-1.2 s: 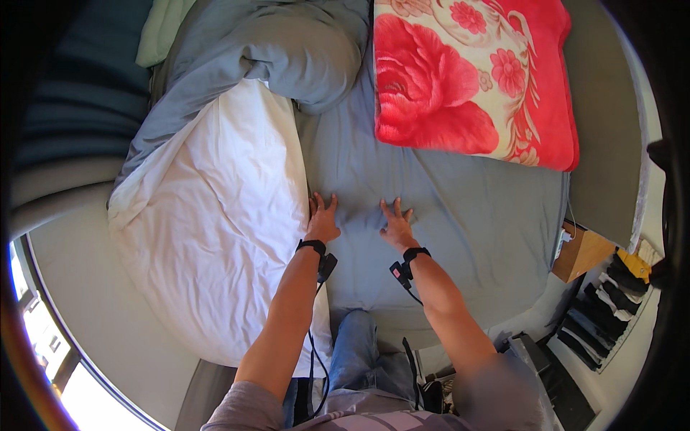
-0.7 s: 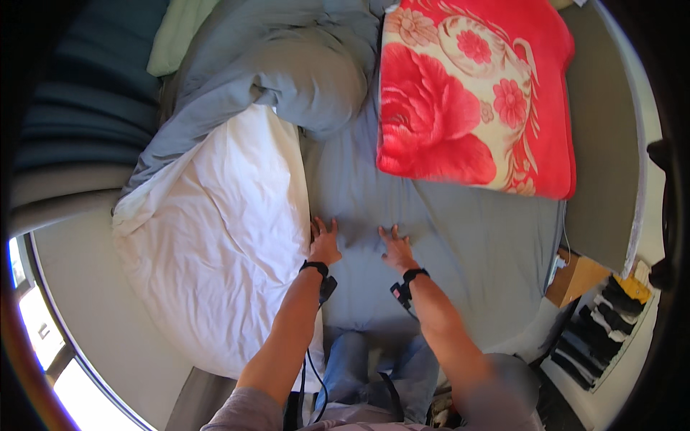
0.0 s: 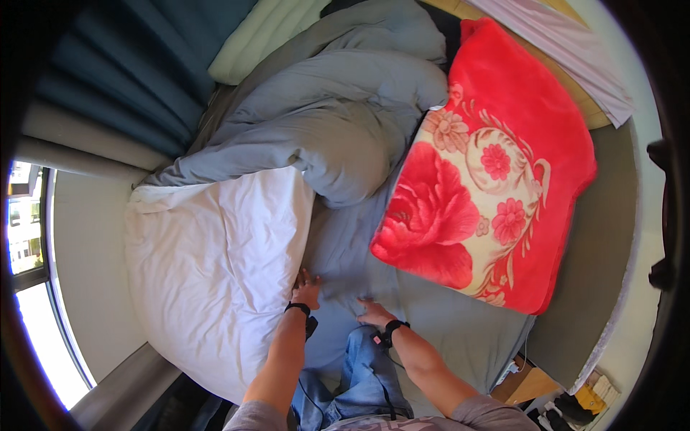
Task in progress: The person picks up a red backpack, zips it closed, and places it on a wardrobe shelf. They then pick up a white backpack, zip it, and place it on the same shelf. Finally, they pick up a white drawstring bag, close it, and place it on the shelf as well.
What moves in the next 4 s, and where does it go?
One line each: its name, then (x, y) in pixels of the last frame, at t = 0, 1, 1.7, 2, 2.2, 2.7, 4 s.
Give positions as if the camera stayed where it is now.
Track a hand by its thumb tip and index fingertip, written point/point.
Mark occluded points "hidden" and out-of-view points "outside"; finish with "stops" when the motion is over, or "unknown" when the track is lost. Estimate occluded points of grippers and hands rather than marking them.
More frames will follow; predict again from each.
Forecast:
grey and white duvet: (264, 194) (264, 174) (270, 75) (289, 85) (286, 94) (311, 87) (302, 22)
left hand: (314, 306)/(319, 276) (297, 114)/(294, 121) (212, 9)/(213, 11) (242, 29)/(250, 32) (245, 46)/(251, 52) (272, 45)/(271, 49) outside
right hand: (357, 319)/(356, 296) (365, 240)/(366, 241) outside (386, 28)/(393, 31) (405, 76)/(408, 76) (432, 77)/(437, 80) outside

